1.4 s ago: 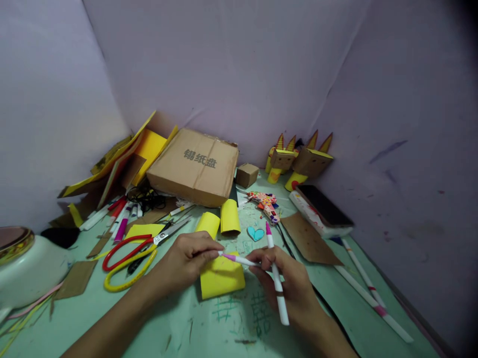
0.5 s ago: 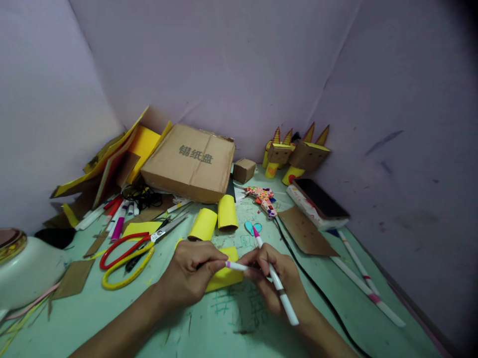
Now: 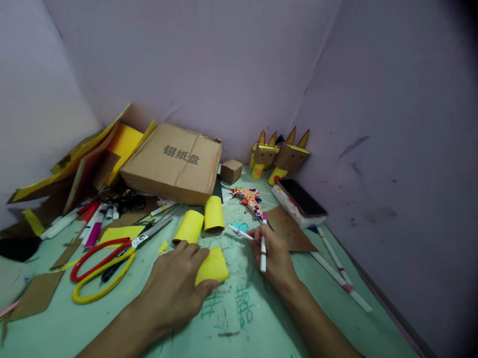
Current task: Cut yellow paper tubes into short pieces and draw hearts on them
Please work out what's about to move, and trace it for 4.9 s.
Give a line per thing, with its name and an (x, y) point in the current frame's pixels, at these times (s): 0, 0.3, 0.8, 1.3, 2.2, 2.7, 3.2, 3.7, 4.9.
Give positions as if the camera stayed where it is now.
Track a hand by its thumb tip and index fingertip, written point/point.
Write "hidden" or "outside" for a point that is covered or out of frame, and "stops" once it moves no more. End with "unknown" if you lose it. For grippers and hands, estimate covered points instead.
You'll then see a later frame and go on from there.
flattened yellow paper tube: (211, 267) (206, 276) (206, 276) (209, 267) (221, 277) (220, 278) (220, 272) stops
pink-tipped white marker with brown band: (264, 247) (268, 247) (277, 248) (268, 255) (255, 265) (260, 257) (266, 281) (260, 287) (257, 289)
white marker with purple band: (243, 234) (227, 257) (254, 234) (256, 234) (269, 249) stops
left hand: (214, 279)/(211, 263) (204, 242)/(189, 273) (205, 247)/(206, 246) (209, 278)/(204, 251) (233, 270)/(233, 288) (236, 282)/(235, 268) (239, 281)/(240, 276) (238, 282)/(236, 270) (240, 283)/(237, 273)

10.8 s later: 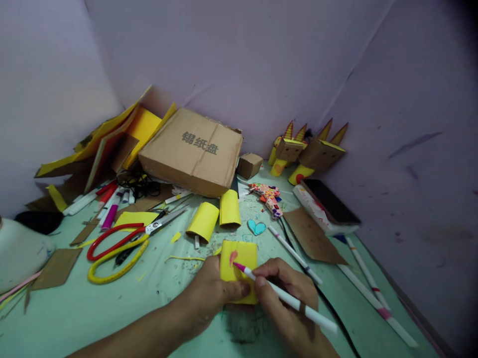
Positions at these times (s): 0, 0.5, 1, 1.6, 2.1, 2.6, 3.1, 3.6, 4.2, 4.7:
pink-tipped white marker with brown band: (284, 295) (295, 295) (289, 293) (291, 294) (294, 294) (294, 294) (292, 294) (290, 295) (286, 296) (287, 298)
right hand: (258, 276)/(252, 285) (268, 271)/(262, 283) (264, 271)/(258, 278) (265, 270)/(259, 278) (266, 272)/(262, 283) (265, 272)/(260, 282) (265, 270)/(260, 280) (263, 271)/(257, 280) (260, 273)/(255, 282) (259, 276)/(253, 283)

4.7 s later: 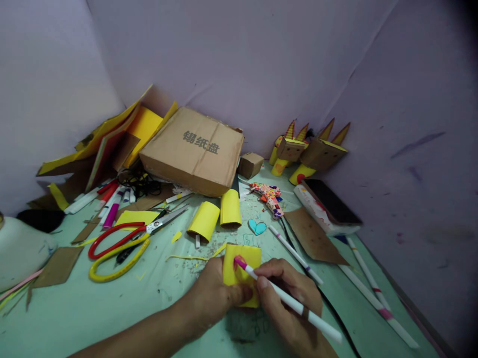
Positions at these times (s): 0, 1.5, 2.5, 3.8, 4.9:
pink-tipped white marker with brown band: (288, 298) (280, 279) (280, 281) (282, 279) (284, 279)
left hand: (264, 290)/(257, 275) (258, 298)/(255, 273) (255, 299)/(257, 275) (254, 304)/(261, 277) (253, 305)/(259, 274)
right hand: (260, 276)/(253, 283) (260, 271)/(250, 273) (262, 272)/(251, 270) (260, 271)/(252, 272) (264, 270)/(256, 282)

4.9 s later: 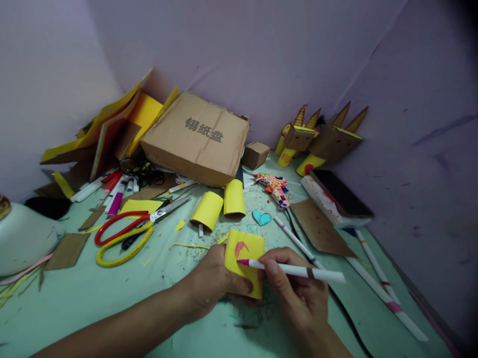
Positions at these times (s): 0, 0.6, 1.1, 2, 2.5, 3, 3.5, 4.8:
pink-tipped white marker with brown band: (290, 270) (292, 267) (304, 267) (295, 269) (293, 268) (299, 267) (299, 268) (303, 265)
left hand: (257, 293)/(263, 264) (255, 291)/(264, 267) (255, 291)/(263, 269) (255, 292)/(264, 269) (255, 294)/(264, 270) (257, 296)/(268, 273) (256, 299)/(267, 277) (257, 291)/(263, 267)
right hand: (269, 259)/(260, 271) (272, 258)/(261, 270) (280, 254)/(268, 257) (274, 256)/(264, 269) (272, 257)/(263, 267) (277, 259)/(266, 269) (281, 259)/(270, 274) (280, 256)/(267, 258)

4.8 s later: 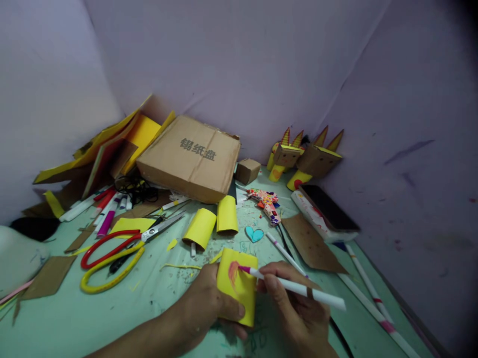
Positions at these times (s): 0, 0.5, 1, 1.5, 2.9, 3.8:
right hand: (269, 276)/(257, 279) (264, 277)/(254, 288) (264, 278)/(255, 292) (276, 275)/(267, 293) (267, 278)/(258, 290) (273, 278)/(264, 290)

